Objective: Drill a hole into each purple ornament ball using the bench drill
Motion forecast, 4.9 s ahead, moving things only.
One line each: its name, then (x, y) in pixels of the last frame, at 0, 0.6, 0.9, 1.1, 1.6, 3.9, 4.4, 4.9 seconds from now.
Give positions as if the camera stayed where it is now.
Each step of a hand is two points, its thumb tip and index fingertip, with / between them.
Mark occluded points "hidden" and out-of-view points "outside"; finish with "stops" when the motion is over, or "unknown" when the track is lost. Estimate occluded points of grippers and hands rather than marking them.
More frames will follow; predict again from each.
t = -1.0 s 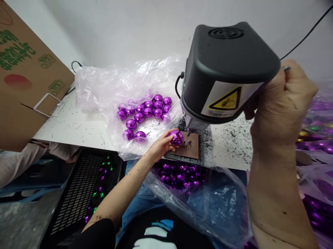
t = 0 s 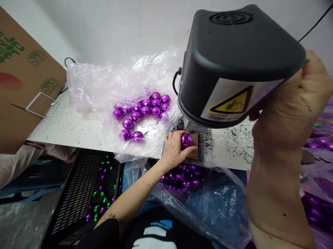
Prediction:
purple ornament ball: (136, 117) (136, 117) (136, 117) (136, 117) (136, 117) (161, 135) (184, 142) (186, 140)
drill feed lever with red grip: (302, 64) (269, 146) (255, 157) (251, 157) (246, 158) (293, 73) (296, 87) (299, 101)
left hand: (194, 146)/(187, 135) (190, 144)/(187, 136) (192, 145)/(188, 136) (193, 146)/(189, 137) (191, 145)/(187, 137) (164, 137)/(163, 127) (189, 147)/(186, 135) (191, 144)/(186, 136)
right hand: (284, 50)/(267, 82) (244, 139)/(244, 133) (233, 146)/(227, 138) (228, 145)/(228, 151) (229, 140)/(223, 149) (280, 47)/(268, 86) unknown

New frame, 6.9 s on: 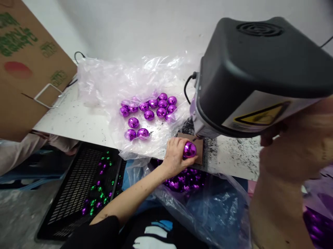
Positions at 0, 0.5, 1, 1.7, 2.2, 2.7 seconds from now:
purple ornament ball: (143, 133) (143, 134) (151, 123) (177, 140) (186, 141) (191, 143)
left hand: (195, 157)/(191, 144) (147, 132)/(148, 130) (158, 128)/(154, 118) (177, 135)/(179, 136) (190, 144)/(186, 134) (195, 148)/(192, 139)

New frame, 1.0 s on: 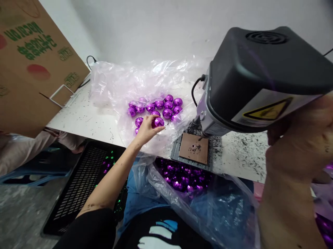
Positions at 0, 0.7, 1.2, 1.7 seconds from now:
purple ornament ball: (158, 123) (184, 140) (192, 142) (197, 143)
left hand: (165, 127)/(160, 118) (184, 135)/(185, 136) (196, 144)/(192, 135) (200, 149)/(198, 139)
right hand: (328, 98)/(288, 112) (329, 73)/(280, 94) (329, 74)/(283, 95) (320, 74)/(284, 97)

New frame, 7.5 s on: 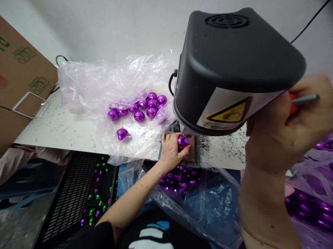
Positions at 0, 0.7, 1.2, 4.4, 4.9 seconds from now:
purple ornament ball: (122, 134) (122, 134) (122, 134) (166, 139) (177, 140)
drill feed lever with red grip: (293, 103) (251, 161) (247, 163) hidden (297, 72)
left hand: (187, 144)/(183, 137) (187, 145)/(184, 137) (188, 147)/(184, 139) (167, 138)/(168, 137) (182, 143)/(178, 135)
right hand: (274, 89)/(255, 103) (230, 146)/(227, 150) (225, 148)/(224, 148) (280, 61)/(252, 89) (283, 63)/(253, 88)

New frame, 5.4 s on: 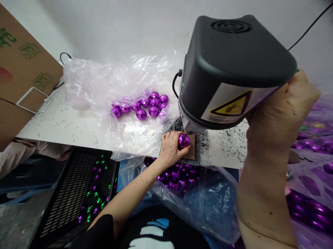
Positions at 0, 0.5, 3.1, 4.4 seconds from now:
purple ornament ball: (142, 114) (142, 114) (150, 121) (183, 140)
drill feed lever with red grip: (269, 118) (253, 150) (293, 100) (295, 101)
left hand: (188, 145)/(184, 136) (187, 145)/(184, 136) (152, 121)/(156, 117) (187, 144)/(185, 134)
right hand: (277, 63)/(254, 87) (231, 142)/(234, 138) (288, 90)/(255, 101) (283, 89)/(254, 101)

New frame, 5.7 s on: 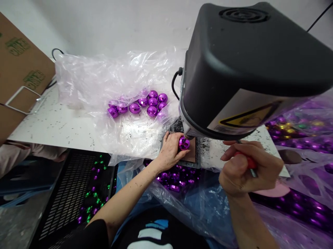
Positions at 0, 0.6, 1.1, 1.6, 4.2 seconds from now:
drill feed lever with red grip: (250, 163) (244, 163) (273, 128) hidden hidden
left hand: (188, 149)/(185, 137) (188, 149)/(185, 137) (188, 149)/(185, 136) (176, 163)/(175, 145) unknown
right hand: (230, 152)/(228, 147) (229, 152)/(223, 150) (277, 127)/(255, 120) (286, 106)/(265, 130) unknown

